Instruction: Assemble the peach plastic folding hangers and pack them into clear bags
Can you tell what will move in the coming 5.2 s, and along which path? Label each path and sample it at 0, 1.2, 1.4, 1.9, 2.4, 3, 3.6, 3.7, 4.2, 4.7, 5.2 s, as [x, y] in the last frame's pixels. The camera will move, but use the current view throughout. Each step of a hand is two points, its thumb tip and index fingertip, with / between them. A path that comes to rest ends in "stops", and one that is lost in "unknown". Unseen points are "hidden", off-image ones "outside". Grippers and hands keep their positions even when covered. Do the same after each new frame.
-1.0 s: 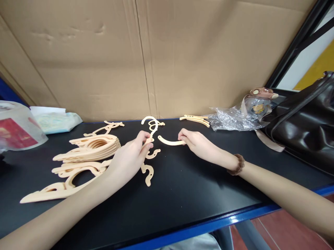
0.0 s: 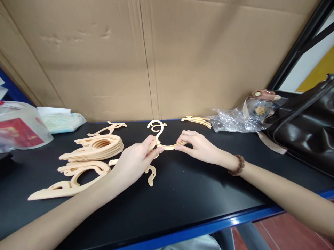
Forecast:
peach hanger arm with hook: [158, 138] [159, 139] [158, 139] [155, 130] [160, 143] [166, 148] [168, 151] [168, 152] [165, 151] [162, 138] [175, 130]
curved peach hanger arm: [171, 147] [173, 148] [173, 148] [175, 138] [173, 147] [177, 150] [178, 154] [178, 155] [178, 155] [174, 148] [188, 132]
left hand: [161, 147]/[155, 150] [160, 148]/[153, 152] [162, 150]/[153, 151] [157, 139]/[151, 147] [164, 146]/[162, 156] [170, 152]/[173, 158] [174, 156]/[174, 162] [173, 157]/[173, 162] [170, 157]/[170, 155] [167, 147]/[167, 138] [155, 141]/[157, 143]
right hand: [176, 147]/[178, 148] [177, 147]/[180, 148] [176, 148]/[180, 149] [181, 138]/[180, 140] [177, 147]/[179, 147] [180, 151]/[179, 150] [181, 154]/[181, 154] [181, 154]/[181, 155] [180, 153]/[182, 154] [179, 147]/[182, 152] [190, 131]/[195, 137]

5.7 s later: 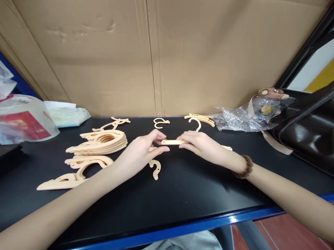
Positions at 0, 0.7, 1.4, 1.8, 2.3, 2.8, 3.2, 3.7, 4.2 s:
peach hanger arm with hook: [182, 142] [184, 142] [185, 142] [187, 146] [187, 148] [188, 148] [187, 149] [186, 147] [185, 144]
curved peach hanger arm: [226, 148] [229, 146] [220, 137] [221, 139] [221, 142] [224, 144] [227, 143] [230, 146] [233, 148]
notched peach hanger end piece: [153, 149] [157, 147] [159, 144] [160, 153] [161, 155] [162, 154] [159, 154] [160, 149] [160, 143]
left hand: [169, 147]/[165, 143] [160, 149]/[159, 148] [162, 147]/[158, 148] [173, 159]/[157, 158] [173, 158]/[156, 161] [171, 157]/[159, 162] [171, 157]/[160, 163] [168, 155]/[161, 150] [165, 147]/[164, 143]
right hand: [180, 145]/[178, 147] [183, 146]/[181, 146] [182, 148]/[183, 144] [181, 154]/[183, 152] [181, 156]/[183, 153] [181, 156]/[182, 154] [180, 157]/[181, 155] [180, 154]/[179, 150] [181, 147]/[182, 145]

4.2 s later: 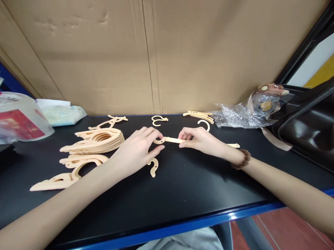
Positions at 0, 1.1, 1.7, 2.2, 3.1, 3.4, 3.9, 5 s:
peach hanger arm with hook: [184, 142] [179, 150] [179, 149] [180, 144] [174, 154] stops
curved peach hanger arm: [232, 145] hidden hidden hidden [201, 138] stops
notched peach hanger end piece: [158, 141] [164, 140] [164, 147] [163, 141] stops
notched peach hanger end piece: [154, 165] [154, 165] [154, 165] [154, 165] [154, 165] [151, 161] [147, 148] [162, 169]
left hand: [163, 145]/[162, 142] [155, 142]/[161, 136] [156, 145]/[163, 147] [161, 145]/[164, 142] [150, 138]/[153, 136] [152, 146]/[145, 147] [148, 147]/[146, 151] [172, 152]/[173, 158]
right hand: [179, 145]/[180, 143] [184, 151]/[185, 149] [182, 150]/[187, 148] [183, 148]/[181, 131] [173, 165]/[168, 143] [173, 165]/[167, 142] [173, 165]/[165, 144] [173, 159]/[169, 162]

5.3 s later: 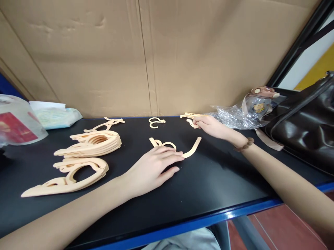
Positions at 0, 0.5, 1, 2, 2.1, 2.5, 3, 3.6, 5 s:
peach hanger arm with hook: [169, 145] [158, 149] [145, 152] [146, 152] [146, 152] [146, 152] [145, 152] [146, 152] [170, 150]
curved peach hanger arm: [191, 151] [173, 159] [180, 160] [180, 155] [180, 155] [181, 160] [179, 158] [183, 150] [186, 147]
notched peach hanger end piece: [158, 143] [155, 140] [153, 137] [143, 132] [143, 132] [131, 138] [128, 142] [133, 143] hidden
notched peach hanger end piece: [193, 124] [188, 141] [191, 151] [191, 153] [191, 153] [190, 158] [188, 156] [203, 141] [194, 139]
left hand: [177, 167]/[185, 161] [182, 161]/[171, 159] [180, 159]/[178, 166] [182, 155]/[177, 161] [182, 155]/[177, 161] [182, 159]/[178, 165] [185, 158]/[184, 160] [177, 155]/[184, 150] [155, 153]/[171, 140]
right hand: [197, 122]/[198, 129] [184, 136]/[195, 144] [186, 146]/[201, 149] [184, 146]/[201, 154] [185, 147]/[201, 155] [186, 151]/[198, 162] [187, 150]/[197, 158] [193, 150]/[203, 147] [196, 137]/[191, 138]

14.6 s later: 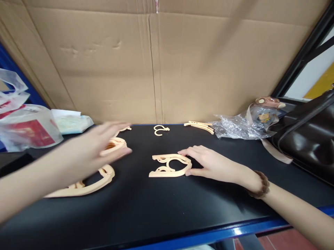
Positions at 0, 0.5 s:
left hand: [140, 152]/[141, 130] [176, 180]/[178, 159]

